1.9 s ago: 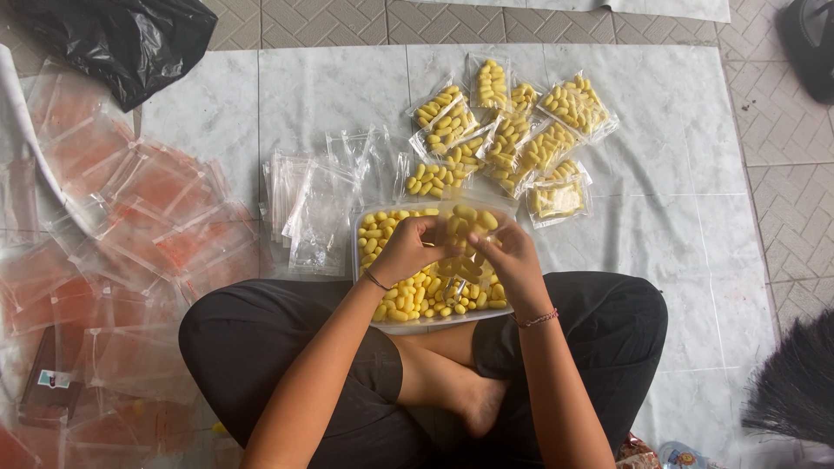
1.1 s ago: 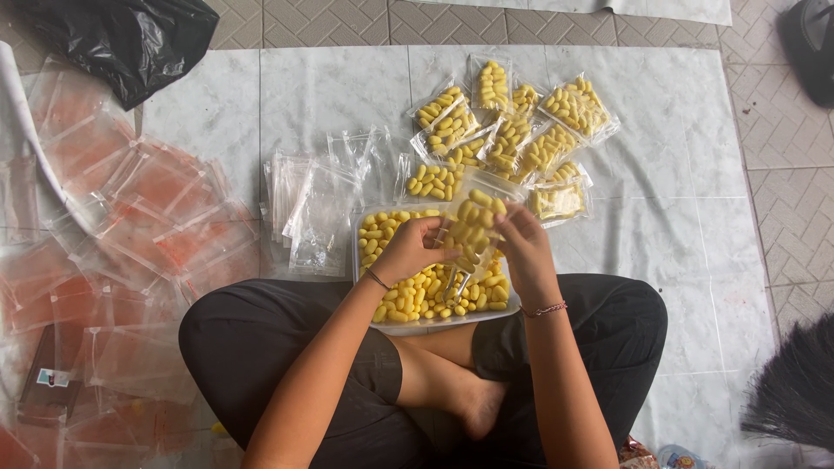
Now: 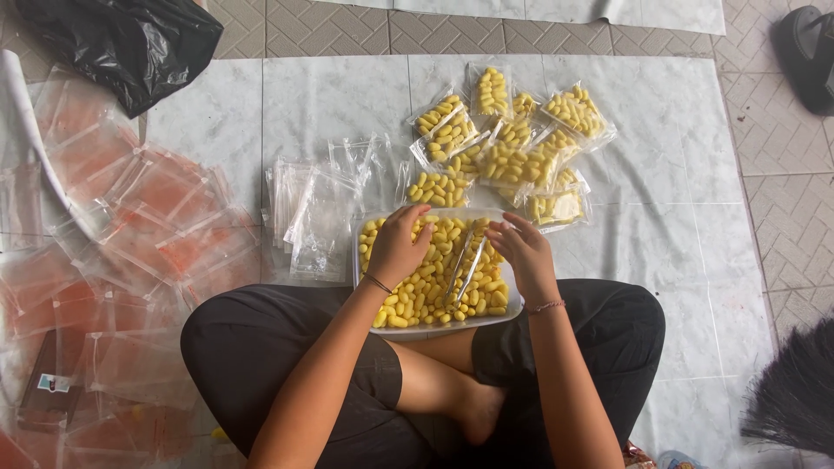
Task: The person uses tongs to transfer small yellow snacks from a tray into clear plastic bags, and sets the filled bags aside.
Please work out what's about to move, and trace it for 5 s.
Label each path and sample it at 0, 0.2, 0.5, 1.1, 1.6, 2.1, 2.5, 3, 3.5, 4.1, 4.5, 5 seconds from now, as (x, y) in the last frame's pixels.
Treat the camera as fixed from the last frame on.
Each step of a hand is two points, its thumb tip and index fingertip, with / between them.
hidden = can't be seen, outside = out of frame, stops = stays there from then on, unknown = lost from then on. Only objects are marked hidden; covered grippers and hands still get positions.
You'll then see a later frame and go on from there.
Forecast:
clear plastic zip bag: hidden hidden hidden hidden hidden hidden hidden hidden hidden (299, 196) (297, 185) (427, 224)
bunch of empty clear plastic bags: (361, 169) (361, 169) (361, 169) (361, 169) (361, 169) (374, 163) (372, 160) (370, 162) (324, 190) (294, 232) stops
left hand: (431, 224)/(429, 207) (388, 221)/(385, 207) (340, 222)/(330, 214) (340, 228)/(327, 226) (291, 200)/(261, 189) (382, 180)/(352, 164) (388, 185)/(327, 150) (353, 185)/(344, 184) (286, 205)/(276, 187) (332, 216)/(272, 179) (327, 201)/(291, 150) (419, 252)/(415, 193)
right hand: (502, 224)/(507, 214) (508, 241)/(512, 228) (493, 257)/(494, 242) (484, 260)/(481, 250) (485, 261)/(480, 251) (485, 264)/(478, 255) (482, 263)/(479, 255) (484, 265)/(478, 257) (484, 263)/(478, 257) (482, 264)/(477, 257) (482, 262)/(477, 255) (455, 259)/(454, 257)

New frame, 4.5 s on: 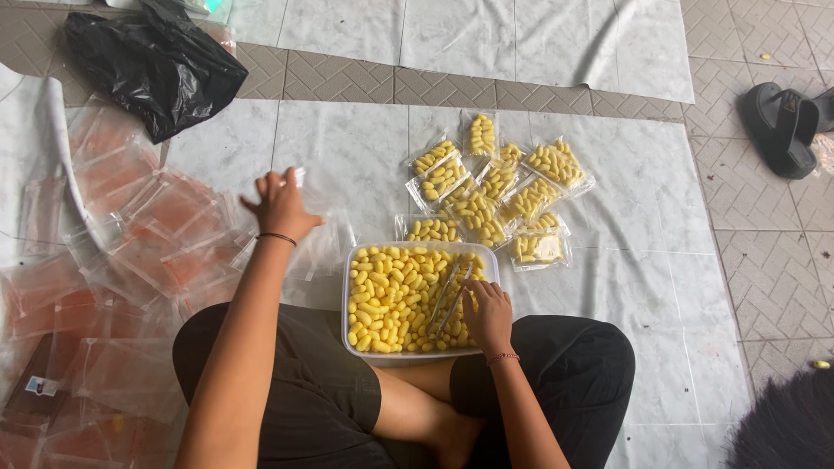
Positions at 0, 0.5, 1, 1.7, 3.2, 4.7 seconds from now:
clear plastic zip bag: (300, 208) (414, 251) (420, 262) (422, 261) (420, 274) (421, 273)
left hand: (326, 226)/(298, 177) (406, 276)/(405, 221) (413, 282)/(414, 226) (421, 285)/(415, 225) (453, 328)/(441, 244) (439, 284)/(427, 302)
right hand: (466, 293)/(462, 285) (439, 285)/(438, 284) (439, 290)/(443, 288) (516, 277)/(519, 270) (435, 288)/(430, 291) (436, 293)/(434, 297)

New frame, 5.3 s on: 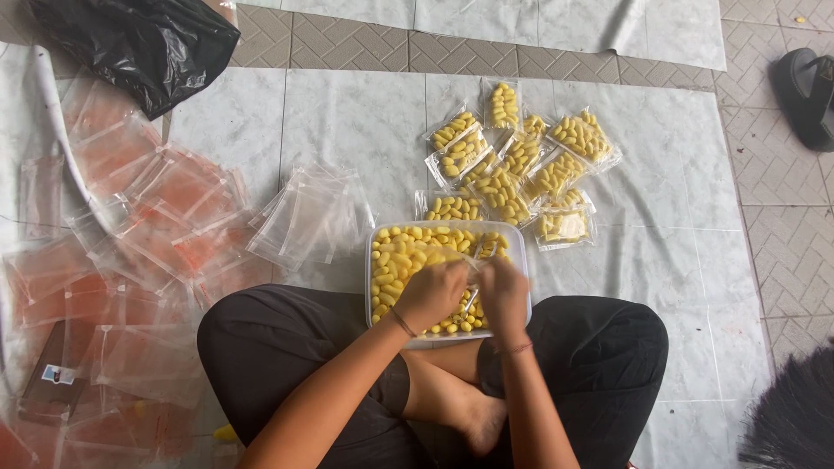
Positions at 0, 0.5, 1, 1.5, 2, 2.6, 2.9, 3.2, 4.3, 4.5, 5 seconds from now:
metal tongs: (472, 280) (472, 280) (477, 274) (520, 264) (542, 269) (498, 282) (549, 264) (526, 263) (532, 275) (547, 260) (519, 264)
clear plastic zip bag: (440, 258) (450, 264) (440, 250) (439, 254) (446, 259) (449, 265) (453, 261) (452, 263) stops
left hand: (466, 278)/(457, 291) (469, 314)/(486, 242) (454, 265)/(442, 236) (451, 271)/(444, 239) (455, 275)/(450, 246) (456, 287)/(463, 256) (461, 276)/(460, 245) (461, 279)/(461, 247) (463, 283)/(461, 253) stops
right hand: (490, 268)/(481, 269) (476, 275)/(470, 271) (484, 301)/(458, 289) (509, 269)/(520, 259) (559, 276)/(553, 262) (486, 293)/(496, 269) (549, 273)/(558, 257) (511, 268)/(525, 255) (535, 283)/(539, 263) (528, 268)/(541, 249) (501, 268)/(514, 254)

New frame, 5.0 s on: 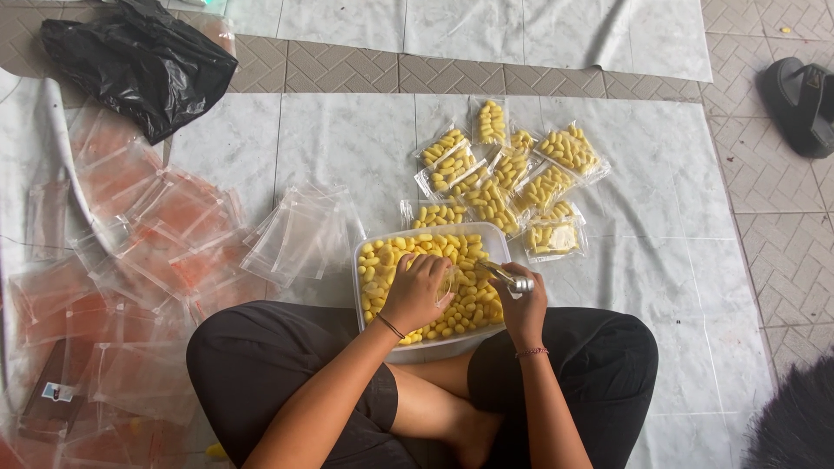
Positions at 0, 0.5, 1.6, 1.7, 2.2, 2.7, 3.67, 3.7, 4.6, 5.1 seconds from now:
metal tongs: (506, 276) (498, 285) (497, 278) (494, 276) (524, 276) (479, 301) (518, 276) (521, 277) (538, 275) (493, 297)
left hand: (449, 296)/(449, 267) (449, 298)/(450, 267) (450, 301)/(450, 272) (450, 301)/(451, 273) (450, 298)/(448, 267) (439, 308)/(452, 282) (450, 296)/(446, 264) (450, 295)/(446, 264) (462, 282)/(451, 257) (466, 282)/(447, 254)
right hand: (492, 281)/(504, 266) (479, 287)/(493, 275) (487, 285)/(503, 266) (481, 284)/(499, 264) (543, 282)/(541, 266) (455, 314)/(466, 284) (530, 279)/(532, 267) (533, 280)/(534, 268) (531, 279)/(529, 279) (470, 304)/(486, 301)

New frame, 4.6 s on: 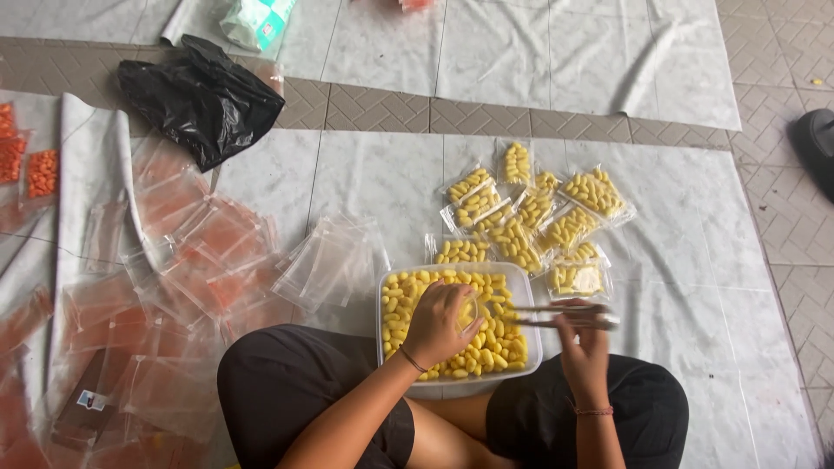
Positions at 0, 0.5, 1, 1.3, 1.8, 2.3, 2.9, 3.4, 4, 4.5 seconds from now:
metal tongs: (560, 315) (514, 334) (514, 341) (489, 341) (500, 337) (533, 332) (515, 333) (517, 331) (525, 332) (581, 333)
right hand: (553, 319)/(551, 319) (490, 341)/(506, 339) (494, 345)/(502, 338) (470, 352)/(481, 345) (481, 338)/(486, 320) (527, 321)/(525, 329) (493, 323)/(495, 323) (497, 329)/(504, 346) (498, 326)/(503, 331) (590, 316)/(564, 326)

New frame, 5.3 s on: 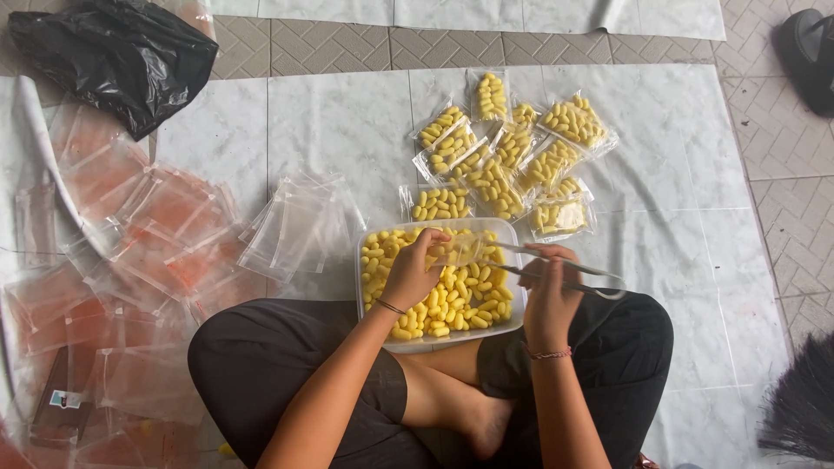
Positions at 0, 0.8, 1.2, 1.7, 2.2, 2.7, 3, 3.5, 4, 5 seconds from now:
metal tongs: (555, 267) (521, 287) (509, 277) (586, 280) (589, 280) (529, 274) (534, 266) (513, 267) (564, 257) (522, 266)
clear plastic zip bag: (456, 249) (428, 225) (412, 223) (457, 258) (466, 259) (457, 277) (454, 272) (442, 251) (453, 255) (466, 279)
left hand: (445, 262)/(449, 237) (444, 241)/(431, 221) (430, 231)/(419, 223) (456, 267)/(448, 264) (462, 276)/(456, 271) (470, 286)/(473, 271) (470, 278)/(471, 261) (451, 239)/(443, 260) (457, 258)/(454, 257) (466, 288)/(480, 265)
right hand: (561, 257)/(544, 255) (486, 281)/(502, 259) (488, 279)/(499, 263) (594, 286)/(591, 266) (581, 288)/(582, 268) (509, 280)/(511, 263) (517, 267)/(523, 244) (494, 270)/(505, 249) (560, 256)/(560, 243) (503, 276)/(501, 275)

